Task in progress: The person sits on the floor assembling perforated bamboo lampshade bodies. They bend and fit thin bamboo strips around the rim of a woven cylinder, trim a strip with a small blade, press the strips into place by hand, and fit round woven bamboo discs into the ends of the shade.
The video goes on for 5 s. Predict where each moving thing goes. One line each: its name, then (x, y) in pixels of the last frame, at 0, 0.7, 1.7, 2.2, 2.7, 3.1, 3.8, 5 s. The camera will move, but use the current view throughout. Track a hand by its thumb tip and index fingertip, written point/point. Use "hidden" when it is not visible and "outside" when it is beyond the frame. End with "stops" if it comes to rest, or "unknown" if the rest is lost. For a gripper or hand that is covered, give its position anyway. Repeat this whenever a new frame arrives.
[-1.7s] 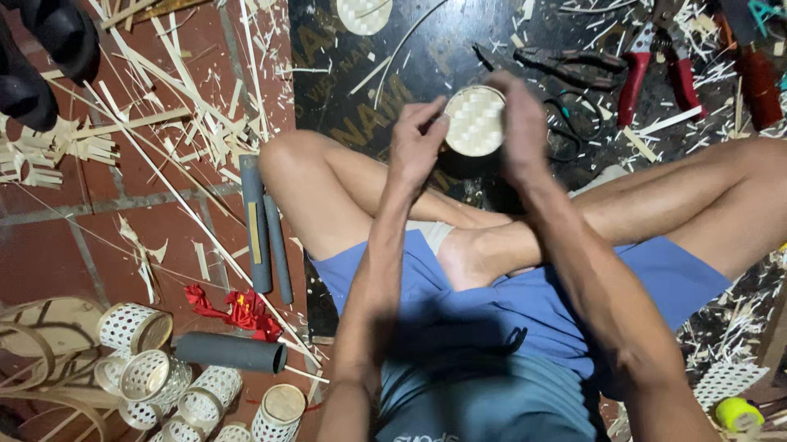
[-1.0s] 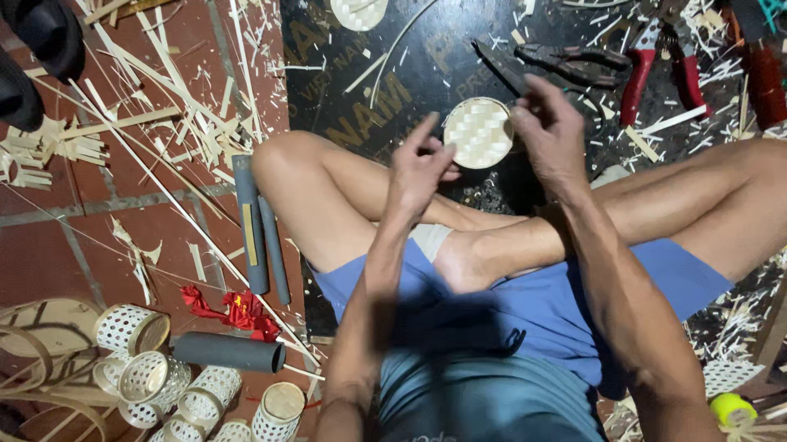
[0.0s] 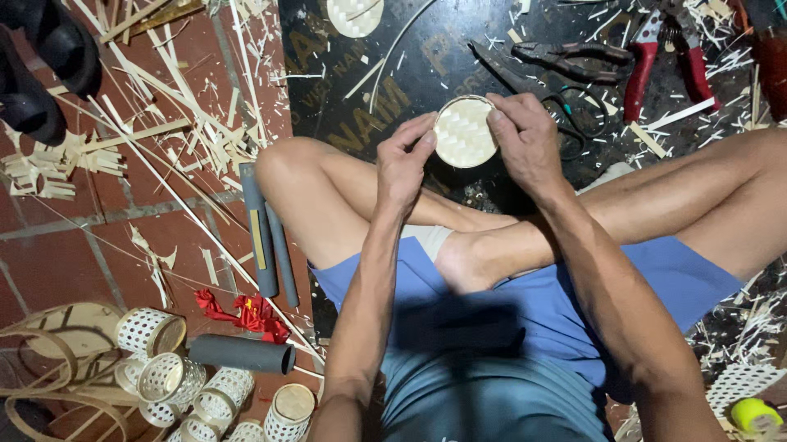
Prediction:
perforated woven bamboo cylinder with disc end: (466, 133) (472, 138) (477, 175) (483, 176) (483, 176) (484, 187) (480, 182) (482, 191)
thin curved bamboo strip: (466, 97) (468, 101) (482, 199) (489, 203) (488, 194) (488, 187) (496, 208) (486, 185)
left hand: (433, 135)/(435, 116) (443, 122)/(441, 112) (471, 206)/(469, 191) (477, 205)/(479, 197) (477, 208)/(483, 193) (469, 197)/(475, 184) (470, 224)/(471, 213) (470, 194)/(461, 183)
right hand: (494, 114)/(490, 97) (495, 127)/(502, 120) (497, 204)/(508, 192) (498, 214)/(508, 195) (500, 214)/(509, 197) (498, 196)/(510, 182) (517, 210)/(520, 197) (508, 203)/(520, 190)

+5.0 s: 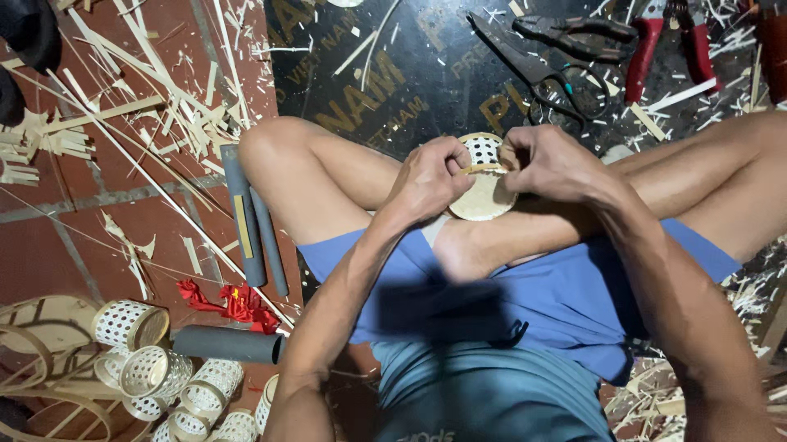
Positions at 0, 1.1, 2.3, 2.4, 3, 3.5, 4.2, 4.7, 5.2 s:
perforated woven bamboo cylinder with disc end: (481, 176) (467, 165) (506, 159) (503, 165) (492, 166) (518, 190) (492, 184) (487, 164) (498, 167)
thin curved bamboo strip: (484, 169) (512, 178) hidden hidden (24, 273) stops
bamboo rim strip: hidden hidden hidden hidden (495, 157) (521, 170) (496, 180) (498, 152) (507, 156)
left hand: (468, 179)/(460, 167) (450, 159)/(443, 151) (472, 147)/(472, 134) (472, 147)/(475, 135) (459, 144)/(467, 122) (490, 186)/(480, 134) (507, 211)/(459, 129) (493, 202)/(468, 123) (507, 214)/(482, 129)
right hand: (508, 188)/(520, 174) (532, 135)/(525, 136) outside/(765, 0) (598, 47)/(580, 20) (534, 113)/(515, 120) (515, 129)/(500, 144) (548, 113)/(542, 107) (509, 176)/(518, 169) (535, 169)/(536, 148)

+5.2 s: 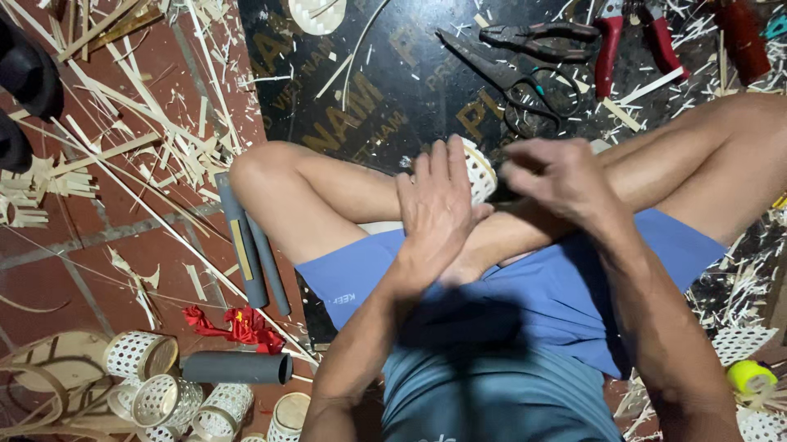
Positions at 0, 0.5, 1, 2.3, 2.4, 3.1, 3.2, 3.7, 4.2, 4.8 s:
perforated woven bamboo cylinder with disc end: (475, 171) (475, 194) (493, 200) (520, 229) (514, 225) (516, 263) (495, 254) (447, 165) (437, 116) (438, 97)
bamboo rim strip: (482, 160) (488, 182) (504, 184) (538, 223) (534, 212) (575, 235) (596, 206) (521, 102) hidden hidden
left hand: (489, 215)/(455, 136) (489, 228)/(458, 156) (509, 241)/(473, 162) (519, 261)/(519, 198) (527, 276)/(517, 195) (522, 306)/(506, 217) (488, 302)/(481, 206) (460, 204)/(407, 125) (436, 158)/(396, 82) (418, 133)/(396, 93)
right hand: (511, 169)/(510, 149) (511, 211)/(513, 189) (517, 211)/(531, 208) (549, 263)/(559, 249) (543, 246)/(549, 233) (633, 206)/(626, 196) (658, 178)/(651, 169) (538, 73)/(523, 73) (471, 90)/(465, 84) outside

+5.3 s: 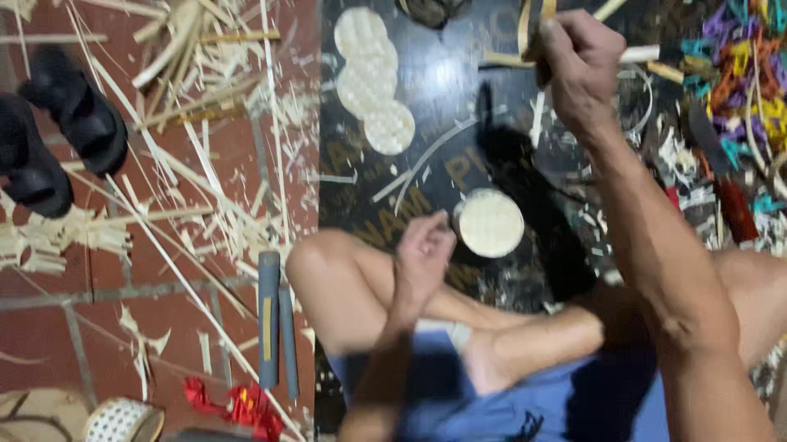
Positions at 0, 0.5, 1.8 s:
curled bamboo strip: (531, 27) (501, 298) (485, 200)
left hand: (453, 236)/(446, 211) (480, 259)/(473, 238) (466, 220)/(461, 205)
right hand: (547, 24)/(536, 39) (537, 277)/(545, 253) (509, 208)/(511, 201)

